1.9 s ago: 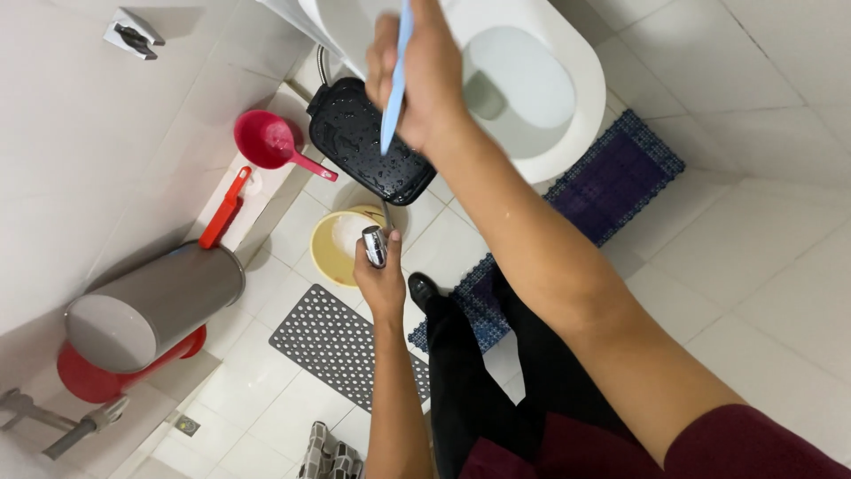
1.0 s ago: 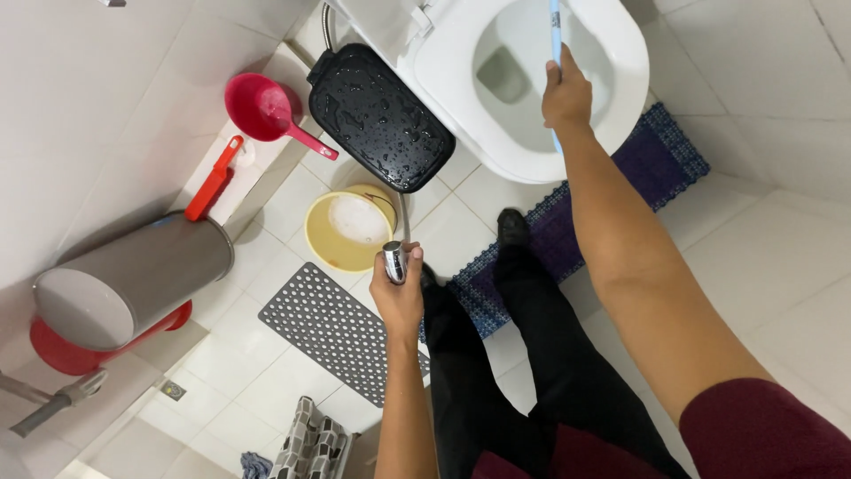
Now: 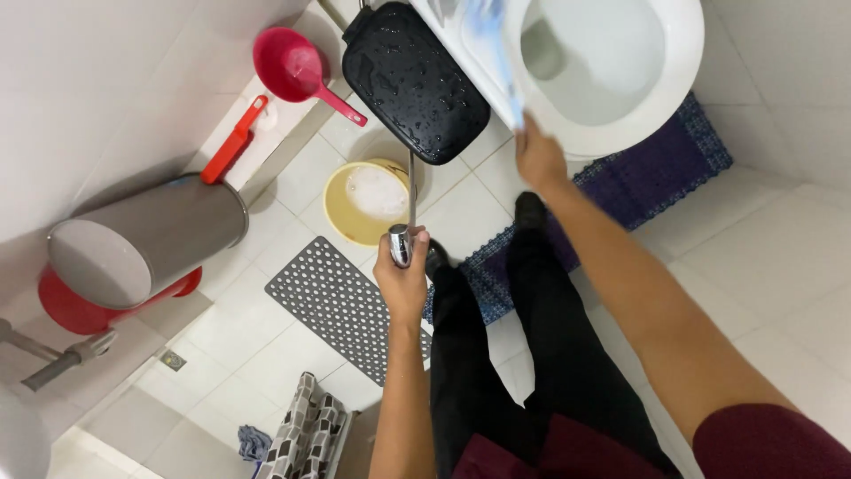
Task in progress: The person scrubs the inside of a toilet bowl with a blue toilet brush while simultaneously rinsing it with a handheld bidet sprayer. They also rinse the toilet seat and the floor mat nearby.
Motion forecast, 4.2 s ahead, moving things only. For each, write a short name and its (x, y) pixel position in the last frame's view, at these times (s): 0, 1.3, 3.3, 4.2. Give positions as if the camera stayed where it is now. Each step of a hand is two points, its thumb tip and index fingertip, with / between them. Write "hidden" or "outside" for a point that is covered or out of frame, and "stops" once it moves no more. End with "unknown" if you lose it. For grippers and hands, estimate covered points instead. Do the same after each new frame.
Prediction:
blue toilet brush: (504, 64) (505, 24) hidden (675, 158)
chrome bidet sprayer: (400, 246) (413, 254) (410, 250) (467, 212)
white toilet lid: (428, 13) (428, 13) hidden (594, 73)
left hand: (425, 233)/(419, 233) (441, 244)/(433, 240) (434, 245)/(419, 229) (484, 212)/(484, 211)
right hand: (522, 128)/(527, 110) (511, 67)/(477, 70) unknown

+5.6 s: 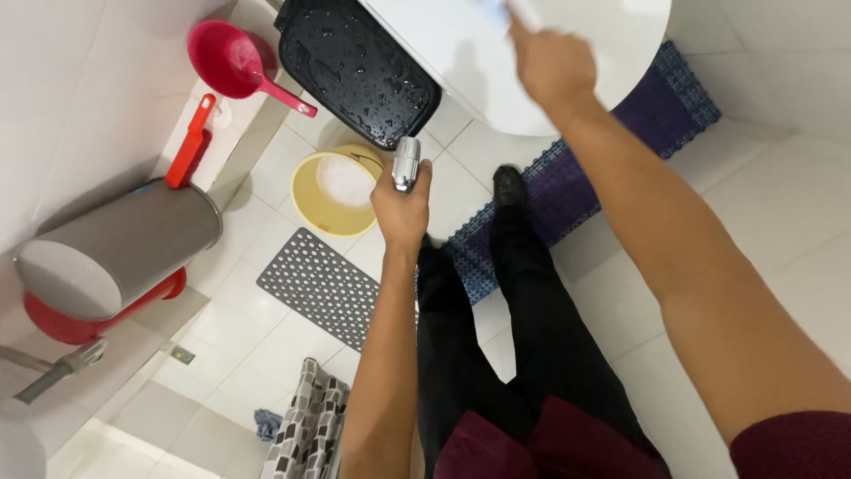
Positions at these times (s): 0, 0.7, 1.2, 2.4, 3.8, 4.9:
blue toilet brush: (497, 11) (394, 27) (397, 8) (381, 220) (371, 98) outside
chrome bidet sprayer: (406, 164) (373, 183) (336, 227) (380, 323) (317, 253) (275, 189)
left hand: (424, 163)/(416, 174) (394, 180)/(387, 186) (350, 219)/(352, 225) (391, 317)/(379, 307) (338, 251)/(332, 241) (304, 184)/(302, 182)
right hand: (515, 41)/(510, 8) (383, 72)/(415, 18) (379, 31)/(382, 17) (399, 226)/(400, 215) (379, 160)/(367, 156) (337, 35)/(321, 53)

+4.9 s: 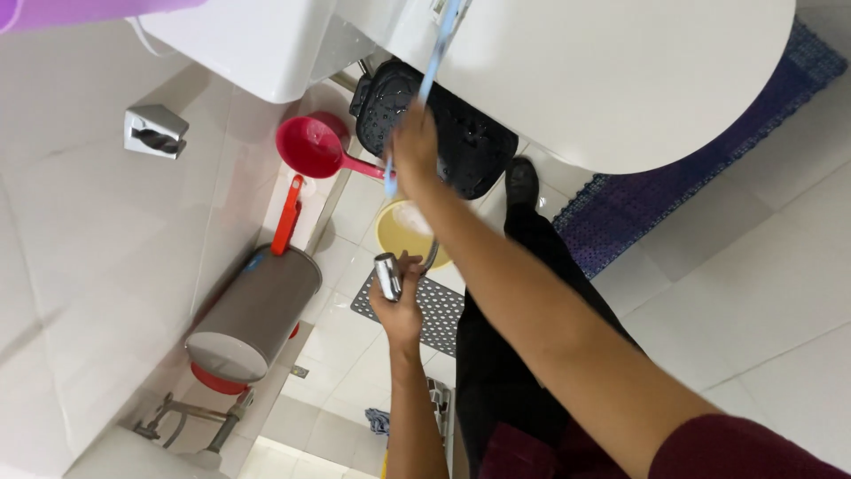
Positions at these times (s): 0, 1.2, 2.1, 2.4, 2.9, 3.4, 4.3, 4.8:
blue toilet brush: (436, 60) (494, 174) (450, 32) (449, 15) (408, 74) (409, 109) (433, 111) (427, 109)
chrome bidet sprayer: (388, 277) (396, 97) (361, 139) (370, 150) (386, 170) (369, 219) (369, 279) (356, 270)
left hand: (413, 268)/(409, 263) (424, 91)/(399, 106) (383, 135)/(374, 151) (390, 140)/(380, 159) (403, 161)/(393, 174) (383, 211)/(382, 218) (379, 273)/(383, 277) (365, 266)/(374, 270)
right hand: (414, 114)/(400, 133) (499, 245)/(503, 257) (436, 60)/(464, 22) (433, 60)/(456, 24) (420, 126)/(424, 108) (410, 165)/(424, 130) (406, 140)/(402, 150) (431, 150)/(428, 150)

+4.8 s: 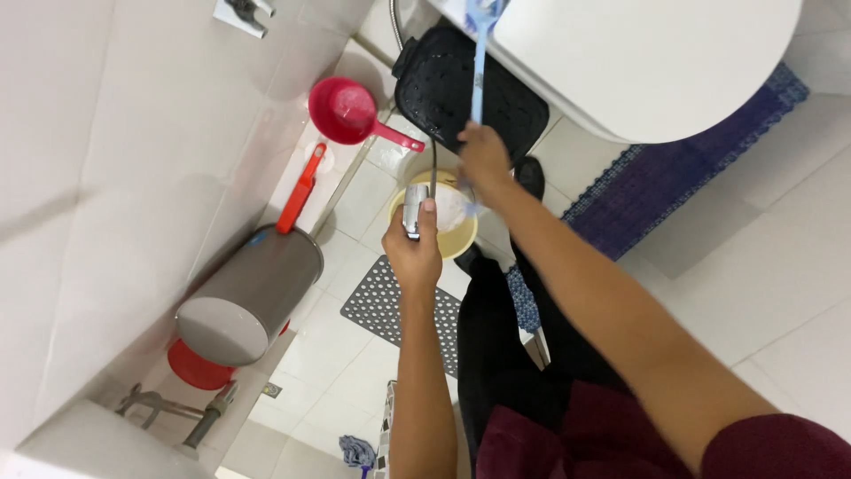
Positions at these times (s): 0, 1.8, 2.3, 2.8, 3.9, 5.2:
blue toilet brush: (479, 77) hidden hidden hidden (669, 157) (453, 252)
chrome bidet sprayer: (415, 210) (594, 166) (593, 158) (529, 215) (488, 309) (396, 157)
left hand: (430, 202)/(430, 215) (624, 148)/(603, 175) (619, 134)/(603, 161) (546, 197)/(546, 207) (514, 298)/(504, 299) (423, 159)/(399, 167)

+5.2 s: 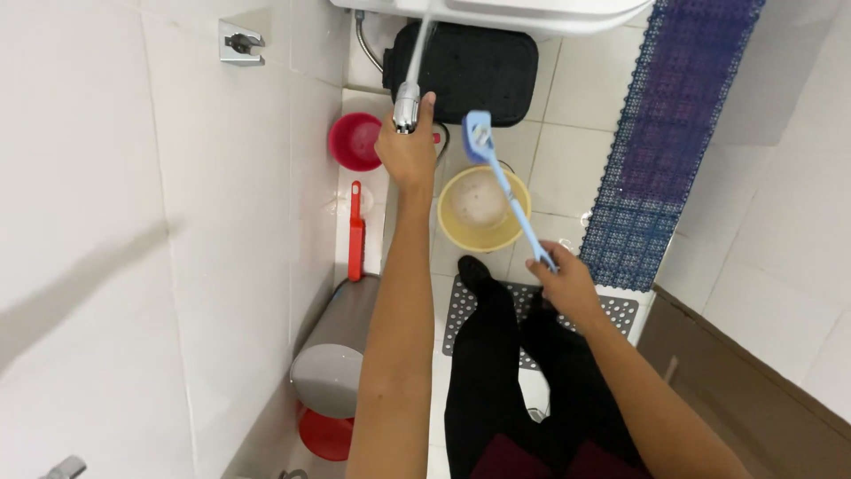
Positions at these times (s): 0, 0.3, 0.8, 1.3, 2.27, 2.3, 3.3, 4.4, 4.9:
blue toilet brush: (507, 189) (538, 212) (558, 198) (510, 61) hidden hidden outside hidden (573, 93)
chrome bidet sprayer: (407, 108) (406, 122) (431, 150) (430, 121) (403, 172) (404, 178) (500, 120) (570, 113) (487, 216)
left hand: (430, 93)/(415, 119) (429, 109)/(415, 134) (459, 142)/(440, 155) (450, 113)/(440, 132) (424, 162)/(416, 171) (424, 165)/(415, 174) (525, 113)/(513, 125) (595, 95)/(574, 107) (498, 192)/(493, 201)
right hand: (529, 260)/(534, 246) (555, 294)/(559, 274) (565, 284)/(572, 256) (537, 165)/(542, 127) (456, 25)/(462, 15) (456, 25)/(462, 14) (657, 76)/(659, 49) outside (660, 130)/(653, 125)

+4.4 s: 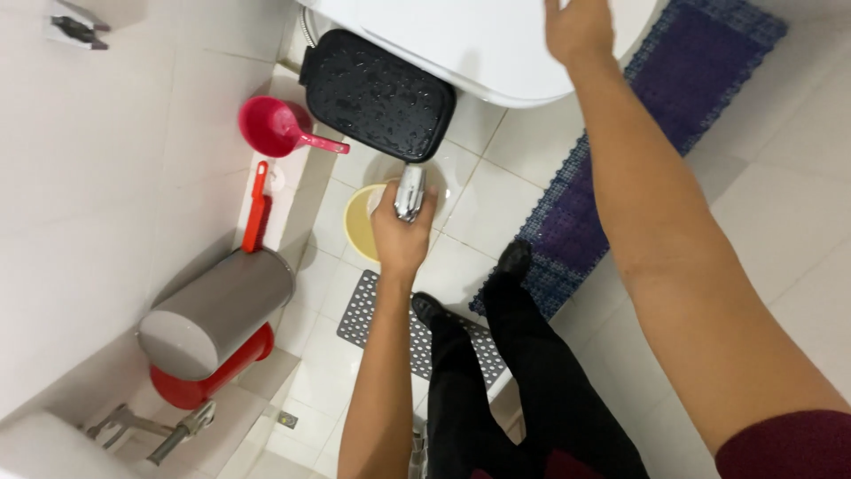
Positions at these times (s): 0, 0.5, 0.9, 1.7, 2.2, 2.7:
blue toilet brush: hidden (472, 155) (425, 213) (401, 243) (583, 107) (610, 110)
chrome bidet sprayer: (410, 193) (327, 253) (252, 360) (258, 346) (371, 256) (401, 241)
left hand: (435, 185)/(419, 186) (343, 235)/(341, 239) (269, 335)/(273, 338) (277, 328)/(274, 326) (396, 248)/(388, 246) (427, 230)/(416, 231)
right hand: outside (528, 222)/(530, 212) (444, 244)/(450, 235) (448, 289)/(438, 281) (590, 168)/(595, 131) (636, 173)/(636, 140)

